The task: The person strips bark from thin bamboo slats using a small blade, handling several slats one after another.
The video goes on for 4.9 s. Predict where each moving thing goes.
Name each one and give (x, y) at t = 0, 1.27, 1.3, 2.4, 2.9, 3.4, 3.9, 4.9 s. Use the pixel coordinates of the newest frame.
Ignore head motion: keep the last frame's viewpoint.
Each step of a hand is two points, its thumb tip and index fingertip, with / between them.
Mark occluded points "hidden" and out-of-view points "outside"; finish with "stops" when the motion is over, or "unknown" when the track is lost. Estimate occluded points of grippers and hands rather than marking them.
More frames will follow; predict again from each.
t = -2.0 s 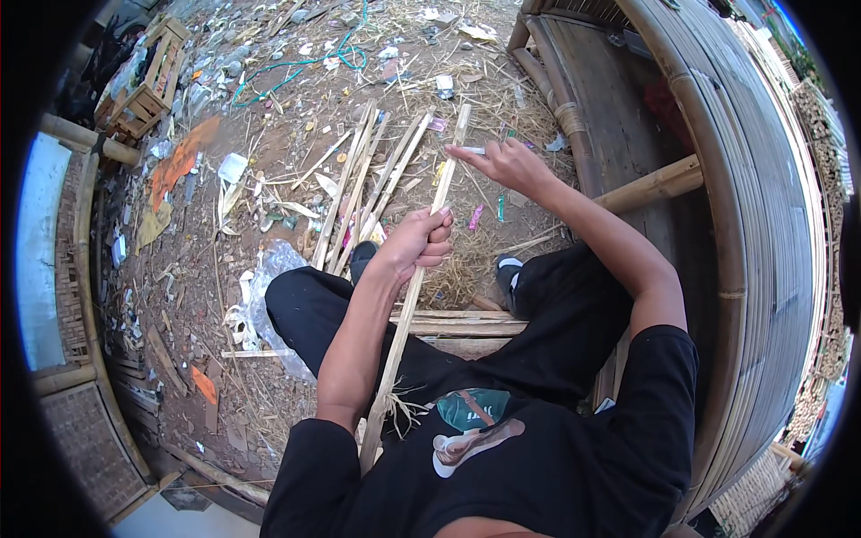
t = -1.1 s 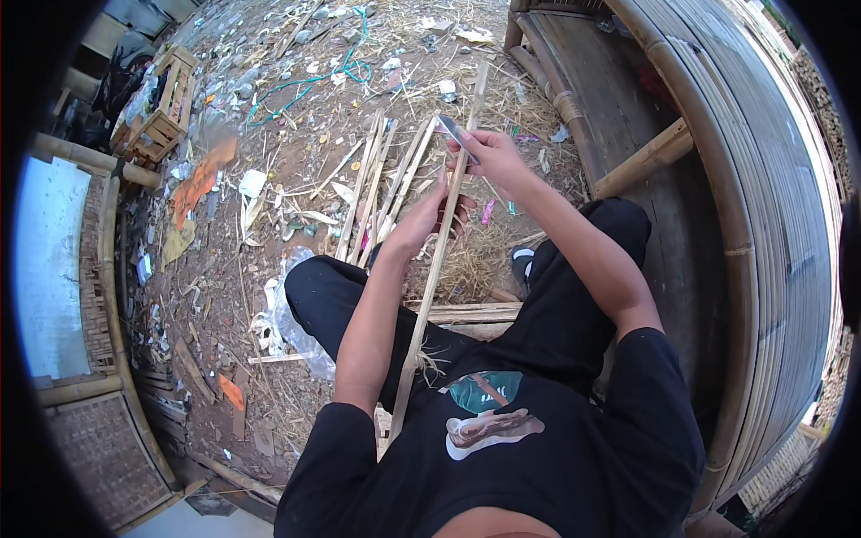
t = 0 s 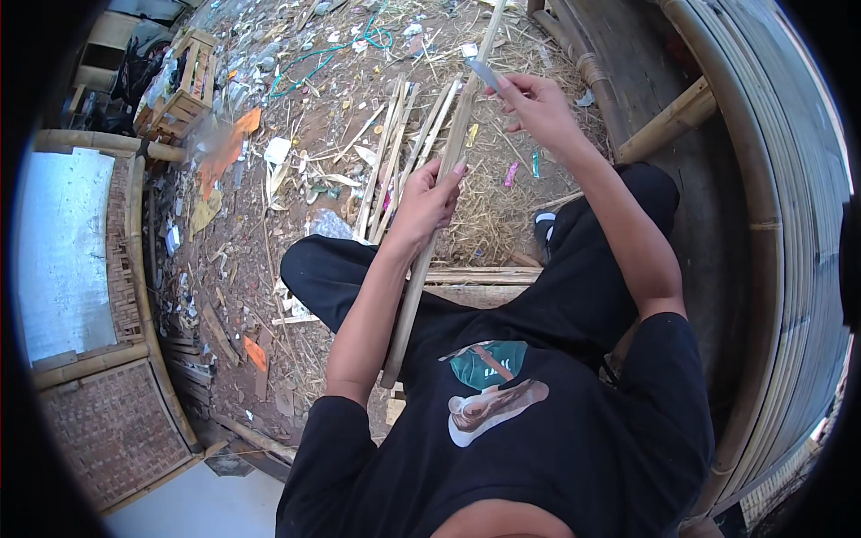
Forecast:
long pale bamboo slat: (453, 145) (480, 110) (482, 109) (474, 113) (469, 122) (468, 124) (468, 126) (483, 114)
small steel knife: (488, 77) (499, 62) (501, 61) (492, 58) (485, 71) (484, 77) (483, 84) (495, 72)
left hand: (463, 164)/(468, 173) (490, 155)/(483, 169) (491, 156)/(483, 171) (477, 162)/(468, 173) (475, 170)/(464, 180) (476, 172)/(467, 184) (475, 175)/(471, 191) (483, 166)/(471, 177)
right hand: (501, 73)/(490, 81) (511, 65)/(491, 48) (512, 66)/(491, 47) (503, 60)/(484, 40) (494, 76)/(478, 59) (492, 80)/(476, 63) (487, 82)/(470, 67) (499, 65)/(484, 57)

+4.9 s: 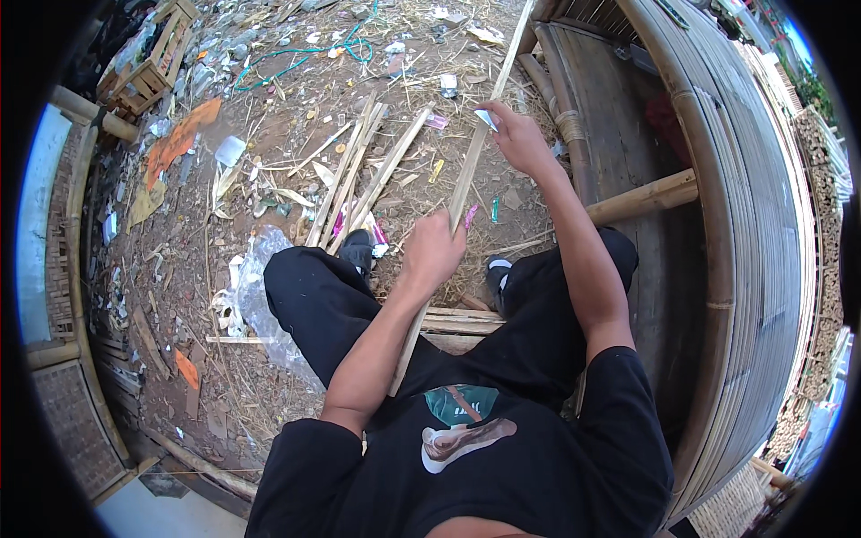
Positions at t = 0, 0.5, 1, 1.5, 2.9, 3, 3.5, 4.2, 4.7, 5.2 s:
long pale bamboo slat: (470, 164) (465, 172) (453, 166) (452, 168) (465, 134) (464, 134) (455, 138) (457, 141) (457, 131) (450, 138)
small steel knife: (488, 121) (482, 126) (476, 129) (471, 130) (476, 108) (474, 107) (466, 112) (472, 130) (468, 119) (465, 119)
left hand: (460, 219)/(445, 226) (458, 218)/(445, 228) (458, 214)/(441, 223) (460, 217)/(441, 223) (443, 269)/(427, 285) (444, 269)/(428, 285) (439, 269)/(430, 282) (435, 269)/(426, 284) stops
right hand: (494, 115)/(480, 103) (482, 125)/(467, 115) (480, 124)/(460, 112) (450, 132)/(456, 109) (471, 113)/(466, 95) (478, 110)/(468, 92) (480, 121)/(462, 96) (482, 139)/(463, 110) (482, 116)/(478, 116) (472, 116)/(469, 129)

